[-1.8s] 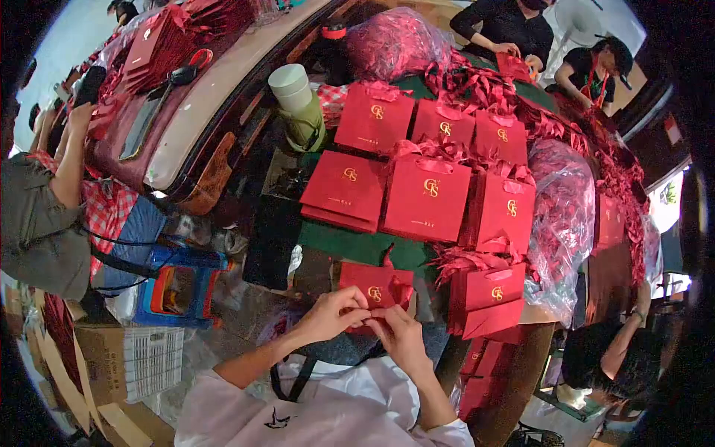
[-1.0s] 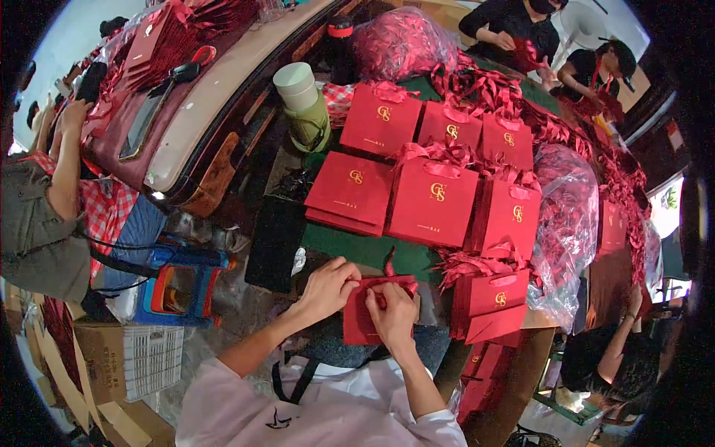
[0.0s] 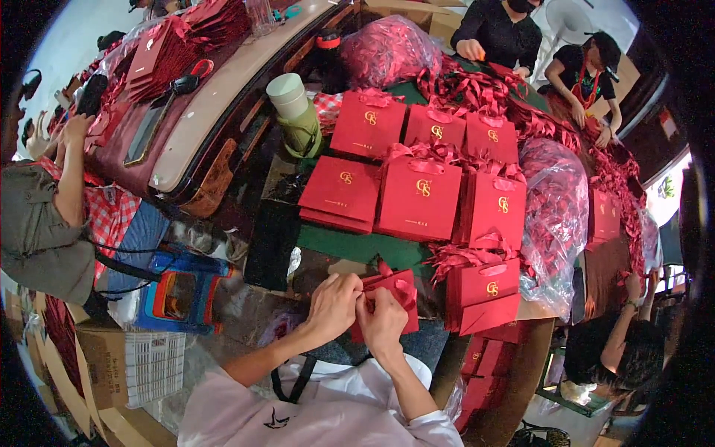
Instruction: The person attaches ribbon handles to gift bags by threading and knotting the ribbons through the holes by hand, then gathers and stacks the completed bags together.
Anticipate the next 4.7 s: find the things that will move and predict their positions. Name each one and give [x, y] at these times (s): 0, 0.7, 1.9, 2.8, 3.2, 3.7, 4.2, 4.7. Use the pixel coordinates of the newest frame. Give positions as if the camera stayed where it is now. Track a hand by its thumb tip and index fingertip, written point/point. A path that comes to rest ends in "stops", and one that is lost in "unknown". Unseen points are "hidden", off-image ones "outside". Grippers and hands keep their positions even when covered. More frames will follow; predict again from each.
red paper gift bag: [383, 305] [370, 323] [361, 320] [360, 322] [360, 321] [364, 318] [364, 325] [344, 329]
red satin ribbon: [400, 288] [367, 304] [370, 319] [369, 318] [369, 320] [376, 318] [375, 300] [376, 274]
left hand: [356, 293]/[354, 289] [357, 307]/[358, 302] [356, 291]/[348, 286] [376, 279]/[370, 274] [378, 280]/[373, 276] [375, 293]/[374, 279] [355, 325]/[355, 297] [339, 329]/[340, 299]
right hand: [361, 297]/[370, 297] [373, 303]/[374, 301] [392, 272]/[399, 275] [382, 284]/[386, 282] [385, 286]/[385, 282] [392, 276]/[389, 276] [394, 271]/[390, 273] [398, 254]/[399, 252]

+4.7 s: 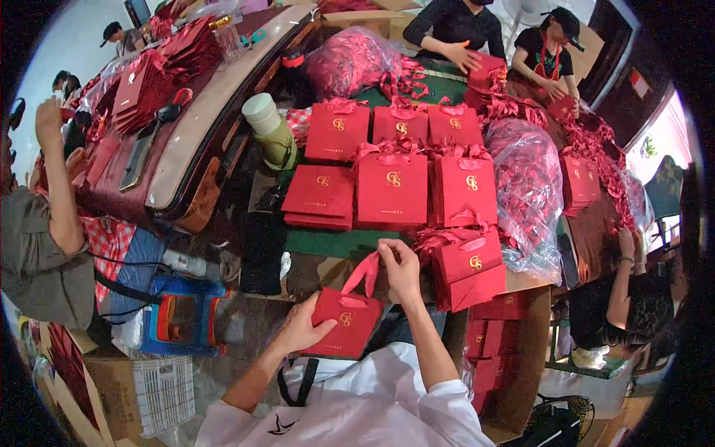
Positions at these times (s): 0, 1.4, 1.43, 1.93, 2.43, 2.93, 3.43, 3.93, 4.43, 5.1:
red paper gift bag: [341, 324] [362, 299] [362, 298] [363, 301] [363, 305] [363, 307] [364, 309] [366, 308] [365, 313] [355, 311]
red satin ribbon: [364, 268] [360, 247] [359, 246] [363, 246] [351, 252] [349, 257] [348, 260] [346, 263] stops
red satin ribbon: hidden hidden hidden hidden [456, 377] [401, 346] [403, 351] [402, 352] [389, 333] [377, 305]
left hand: [336, 324]/[333, 296] [358, 298]/[360, 294] [357, 297]/[359, 293] [367, 287]/[369, 274] [366, 291]/[367, 275] [366, 294]/[371, 281] [366, 296]/[371, 283] [370, 295]/[374, 285] [374, 303]/[375, 299] [365, 297]/[361, 290]
right hand: [381, 246]/[383, 244] [521, 273]/[520, 264] [521, 271]/[520, 263] [526, 284]/[527, 280] [474, 353]/[479, 350] [381, 295]/[385, 294] [381, 298]/[386, 298] [379, 293]/[384, 293] [385, 296]/[389, 294] [393, 278]/[397, 272]

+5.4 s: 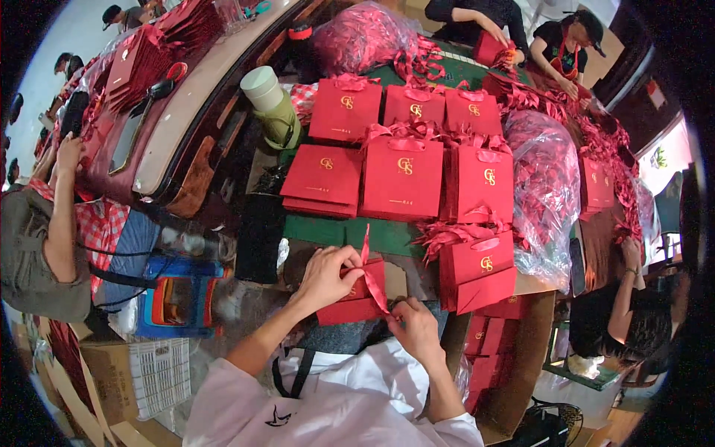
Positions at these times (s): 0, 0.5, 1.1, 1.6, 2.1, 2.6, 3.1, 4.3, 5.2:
red paper gift bag: [351, 293] [359, 287] [359, 285] [359, 285] [359, 285] [362, 291] [365, 291] [364, 305] [357, 308]
red satin ribbon: [373, 286] [381, 280] [375, 292] [381, 282] [380, 275] [392, 278] [391, 281] [375, 315] [360, 304]
left hand: [360, 273]/[356, 264] [370, 280]/[367, 270] [343, 306]/[341, 301] [344, 301]/[342, 297] [340, 287]/[338, 280] [337, 280]/[337, 267] [339, 277]/[340, 273] [353, 299]/[353, 294] [357, 271]/[351, 259]
right hand: [389, 318]/[396, 313] [376, 298]/[381, 300] [387, 296]/[397, 291] [348, 309]/[350, 296] [355, 295]/[357, 289] [353, 282]/[358, 282] [350, 282]/[356, 284] [359, 286]/[358, 283] [384, 254]/[394, 257]

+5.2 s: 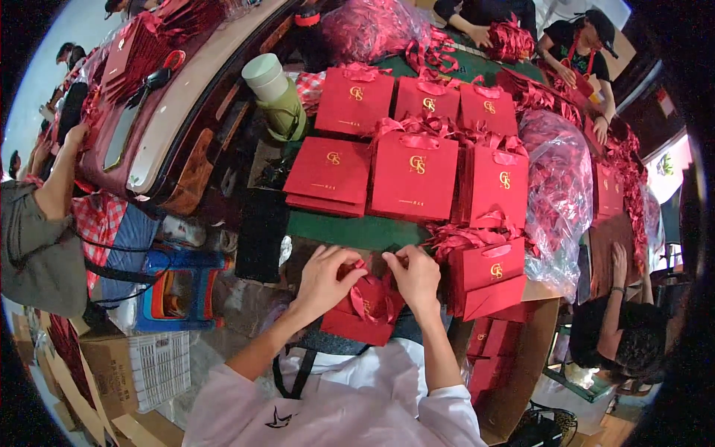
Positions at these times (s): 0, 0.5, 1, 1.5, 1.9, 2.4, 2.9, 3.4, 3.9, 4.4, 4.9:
red paper gift bag: [362, 311] [364, 312] [364, 308] [362, 325] [351, 334] [369, 294] [375, 296] [484, 283] [493, 273] [481, 269] [479, 268]
red satin ribbon: [364, 305] [366, 309] [370, 306] [388, 279] [372, 269] [354, 244] [361, 246] [479, 249] [494, 240] hidden hidden
left hand: [363, 272]/[357, 259] [373, 269]/[367, 264] [367, 276]/[363, 257] [348, 320]/[343, 296] [336, 320]/[336, 299] [352, 287]/[343, 263] [352, 273]/[349, 251] [453, 256]/[455, 238] [478, 256]/[467, 238] [474, 258]/[481, 247] [470, 262]/[473, 249]
right hand: [391, 255]/[401, 258] [381, 262]/[381, 260] [384, 263]/[382, 263] [405, 248]/[401, 251] [408, 245]/[407, 232] [406, 298]/[408, 282] [414, 299]/[418, 283] [516, 292]/[518, 280] [517, 281]/[524, 279] [502, 265]/[506, 254] [496, 265]/[501, 255]

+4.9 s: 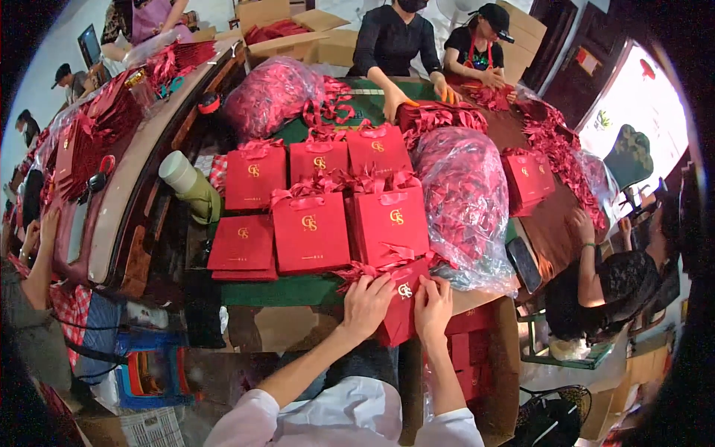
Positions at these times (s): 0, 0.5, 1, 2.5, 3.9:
red satin ribbon: hidden hidden hidden [476, 269] [312, 368]
left hand: [393, 294]/[392, 281] [392, 300]/[391, 284] [394, 304]/[393, 283] [387, 333]/[394, 320] [263, 332]/[271, 337]
right hand: [423, 289]/[424, 279] [422, 288]/[424, 279] [455, 281]/[453, 273] [488, 278]/[483, 284] [347, 376]/[350, 368]

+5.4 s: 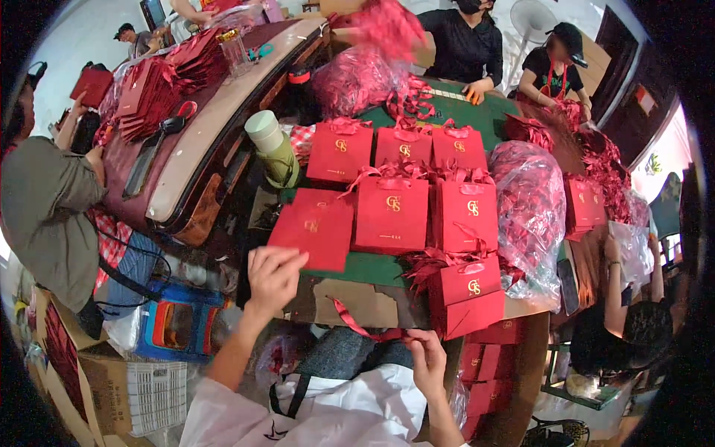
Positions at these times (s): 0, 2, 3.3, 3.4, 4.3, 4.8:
red paper gift bag: [311, 235] [367, 321] [372, 336] [368, 337] [351, 335] [365, 313]
red satin ribbon: [371, 333] [386, 352] [387, 349] [385, 348] [369, 326] [385, 325]
left hand: [294, 265]/[306, 257] [371, 308]/[378, 296] [371, 324]/[376, 318] [372, 326]/[377, 322] [356, 323]/[350, 315] [373, 291]/[369, 283]
right hand: [412, 342]/[411, 336] [385, 310]/[390, 306] [391, 315]/[391, 312] [391, 318]/[389, 317] [386, 321]/[382, 321] [382, 341]/[381, 339]

